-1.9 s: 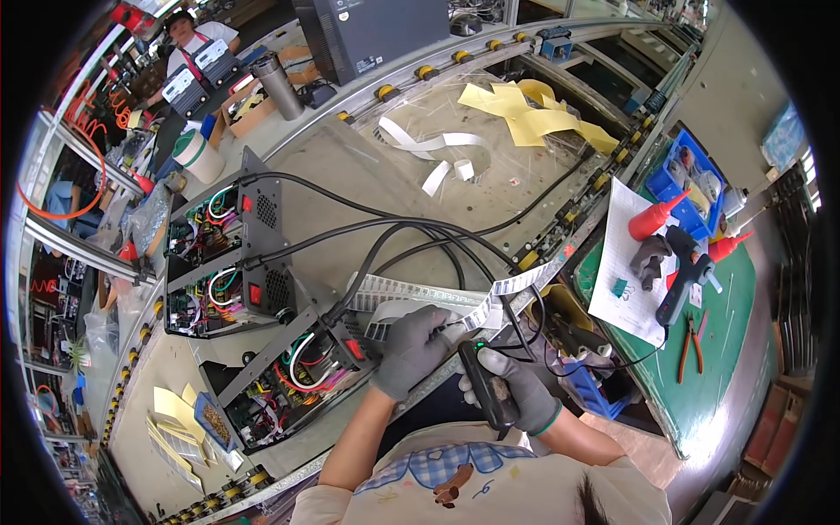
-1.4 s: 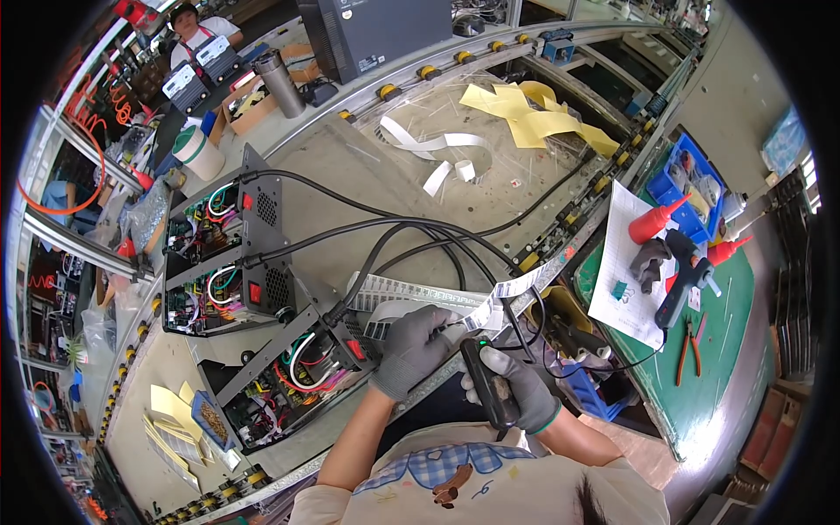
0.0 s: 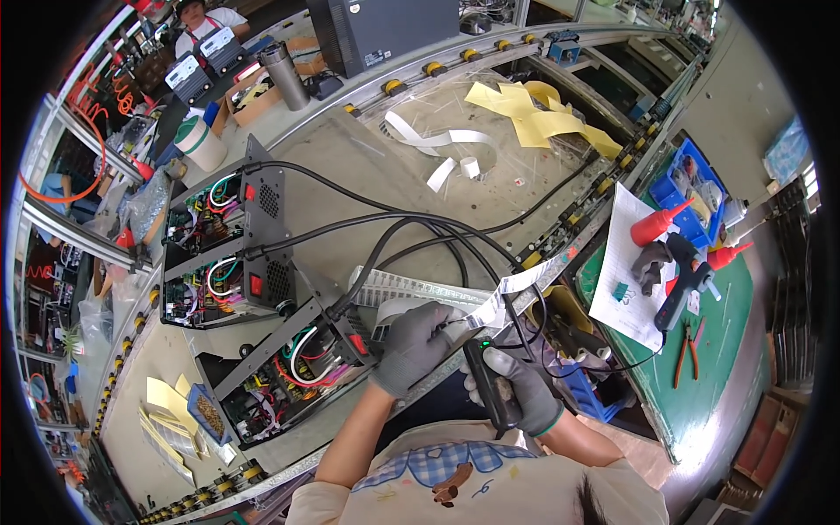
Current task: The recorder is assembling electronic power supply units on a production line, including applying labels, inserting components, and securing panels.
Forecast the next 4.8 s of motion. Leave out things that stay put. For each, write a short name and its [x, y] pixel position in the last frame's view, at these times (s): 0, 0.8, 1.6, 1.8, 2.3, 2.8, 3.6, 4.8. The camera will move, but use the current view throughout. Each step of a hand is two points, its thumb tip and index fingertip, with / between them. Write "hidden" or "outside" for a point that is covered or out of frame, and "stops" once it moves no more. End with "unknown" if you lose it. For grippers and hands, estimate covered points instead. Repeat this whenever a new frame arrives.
black handheld barcode scanner: [487, 383] [503, 357] [492, 383] [487, 380] [532, 366] [678, 347] [682, 338] [682, 338]
left hand: [457, 330]/[455, 318] [464, 333]/[458, 321] [457, 326]/[454, 317] [458, 328]/[454, 316] [452, 328]/[452, 316] [459, 325]/[456, 313] [465, 324]/[464, 316] [461, 320]/[466, 302]
right hand: [493, 353]/[471, 370] [510, 335]/[491, 338] [497, 350]/[478, 364] [489, 350]/[471, 365] [557, 342]/[535, 346] [673, 341]/[661, 335] [483, 317]/[482, 309] [521, 307]/[505, 310]

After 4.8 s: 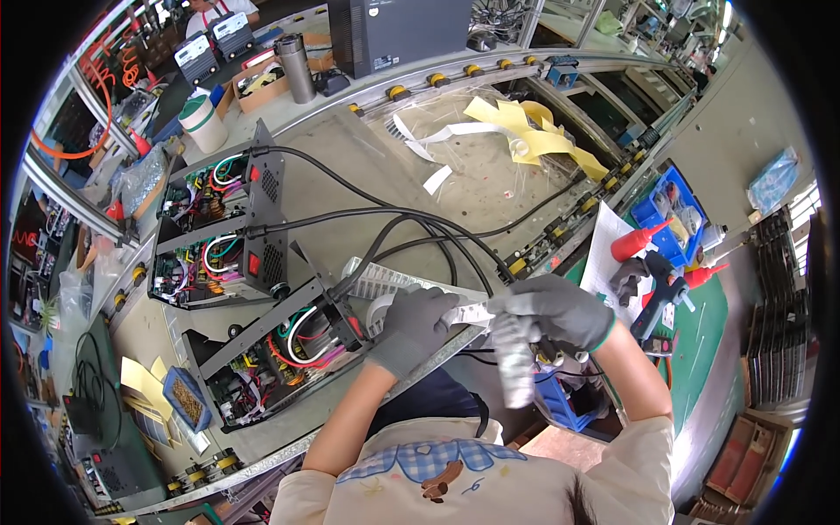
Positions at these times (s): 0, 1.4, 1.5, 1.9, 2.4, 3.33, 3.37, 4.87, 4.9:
white barcode label strips: [475, 315] [420, 309] [427, 303] [450, 350] [433, 337] [432, 340] [433, 340] hidden hidden
teal binder clip: [599, 300] [599, 300] [599, 300] [599, 300] [599, 300] [462, 359] [463, 359] hidden hidden
left hand: [450, 315]/[456, 299] [457, 380]/[462, 370] [458, 376]/[462, 363] [454, 342]/[468, 337] [441, 332]/[453, 331] [447, 357]/[474, 334] [447, 356]/[474, 334] [416, 382]/[414, 367] [399, 389]/[397, 374]
right hand: [510, 302]/[494, 306] [449, 329]/[449, 299] [453, 335]/[454, 313] [491, 372]/[495, 354] [607, 298]/[603, 301] [479, 351]/[480, 355] [479, 351]/[481, 355] [722, 209]/[721, 201] [720, 197]/[719, 187]

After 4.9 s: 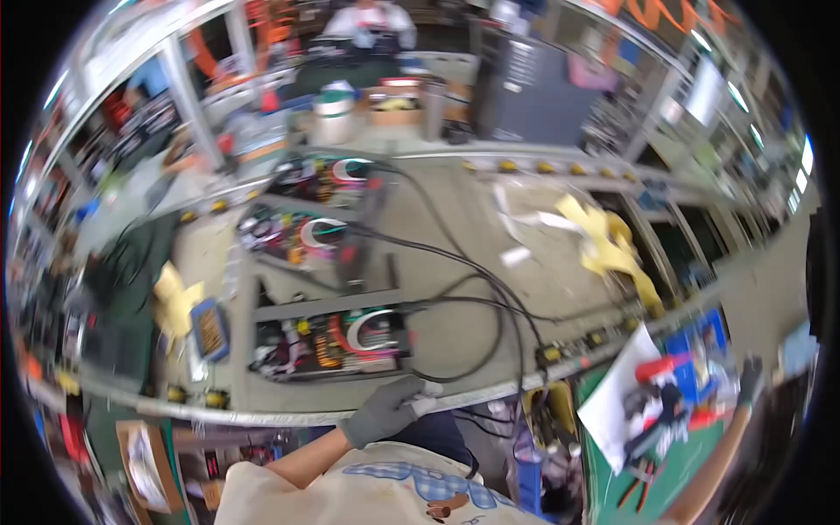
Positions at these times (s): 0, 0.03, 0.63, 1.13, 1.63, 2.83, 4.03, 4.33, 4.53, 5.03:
open black power supply unit with crossbar: [304, 240] [304, 240] [304, 240] [319, 241] [323, 244] [315, 250] stops
open black power supply unit: [328, 181] [328, 181] [328, 181] [328, 181] [332, 179] [348, 186] [328, 188] stops
left hand: [432, 409]/[436, 398] [416, 409]/[419, 397] [251, 266]/[232, 235] [272, 274]/[265, 241] [282, 289]/[267, 260] [300, 206]/[306, 206] [294, 374]/[301, 389] [278, 357]/[280, 356] [257, 307]/[254, 298] [265, 310]/[264, 299]
right hand: [746, 355]/[747, 348] [746, 344]/[749, 334] [246, 398]/[244, 382] [361, 160]/[374, 140] [390, 192]/[395, 166] [435, 163]/[437, 147] [453, 178]/[449, 155] [458, 211]/[453, 188] [463, 212]/[457, 190] [473, 217]/[469, 193]

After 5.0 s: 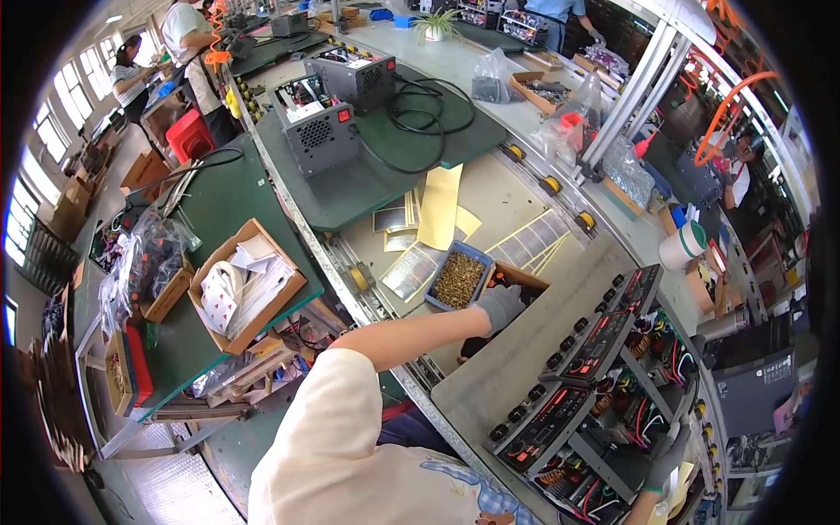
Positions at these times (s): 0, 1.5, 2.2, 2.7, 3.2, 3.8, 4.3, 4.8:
open black power supply unit: [659, 322] [659, 322] [659, 322] [657, 318] [657, 315] [657, 306] [658, 301] [656, 294]
left hand: [508, 314]/[515, 305] [501, 282]/[513, 282] [614, 268]/[619, 270] [616, 290]/[621, 290] [632, 287]/[635, 290] stops
right hand: [670, 439]/[684, 422] [509, 300]/[510, 282] [618, 281]/[628, 240] [721, 370]/[737, 352] [702, 379]/[694, 385] [704, 369]/[704, 371] [704, 373]/[703, 374] [703, 377]/[704, 375]

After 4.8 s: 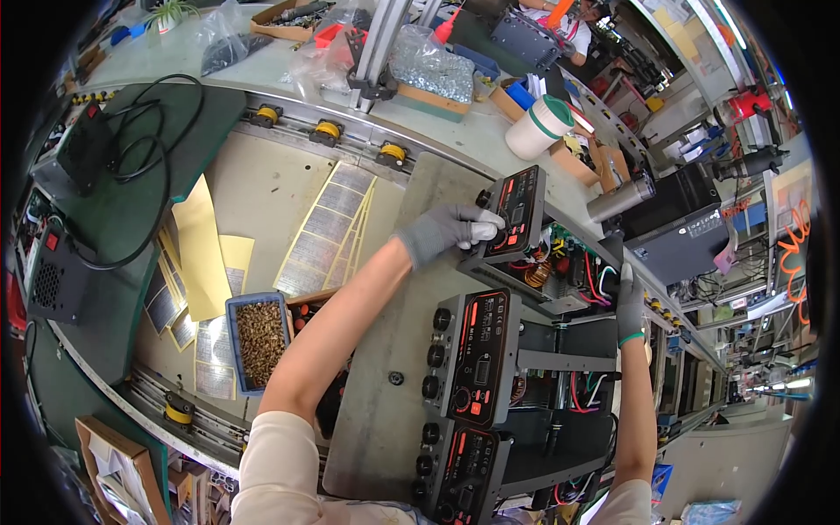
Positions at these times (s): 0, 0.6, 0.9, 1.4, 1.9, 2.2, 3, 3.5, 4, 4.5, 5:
black knob with orange cap: [497, 232] [488, 241] [485, 245] [485, 245] [485, 245] [485, 245] [485, 245] [485, 245] [485, 245] hidden hidden
black knob with orange cap: [395, 378] [395, 378] [392, 376] [422, 386] [452, 398] [453, 397] [455, 400] [449, 410] stops
left hand: [493, 231]/[500, 226] [484, 231]/[463, 220] [401, 384]/[385, 355] [423, 367]/[433, 360] [439, 383]/[447, 368] [442, 379]/[450, 369] [445, 382]/[449, 370] [449, 386]/[438, 373] [392, 488]/[411, 468] [389, 499]/[402, 469] [409, 509]/[413, 472]
right hand: [626, 273]/[624, 266] [628, 261]/[623, 255] [623, 257]/[620, 253] [620, 253]/[618, 253] [620, 253]/[618, 252] [620, 252]/[617, 253] [620, 254]/[616, 252] [619, 250]/[615, 250] [616, 237]/[614, 237] stops

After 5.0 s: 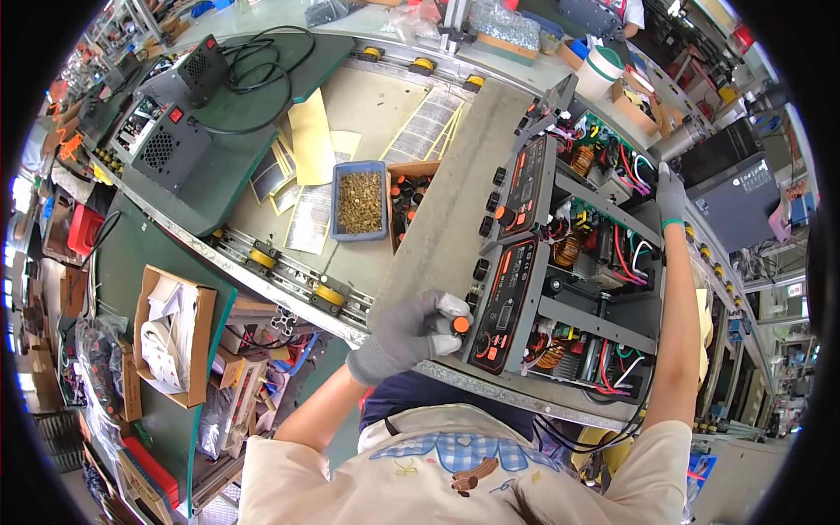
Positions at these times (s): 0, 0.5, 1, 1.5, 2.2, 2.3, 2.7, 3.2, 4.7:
black knob with orange cap: [461, 324] [469, 330] [479, 343] [482, 342] [467, 338] stops
left hand: [457, 346]/[468, 308] [462, 334]/[475, 316] [470, 346]/[479, 330] [471, 346]/[475, 332] [455, 236]/[457, 207] [487, 166]/[484, 141] [549, 87]/[555, 86] [523, 82]/[524, 78] [228, 168]/[234, 151]
right hand: [663, 163]/[664, 166] [665, 163]/[665, 166] [665, 163]/[664, 167] [663, 164]/[662, 168] [693, 173]/[683, 174] [731, 221]/[719, 209] [640, 492]/[647, 499] [670, 453]/[666, 477] [666, 426]/[673, 413]

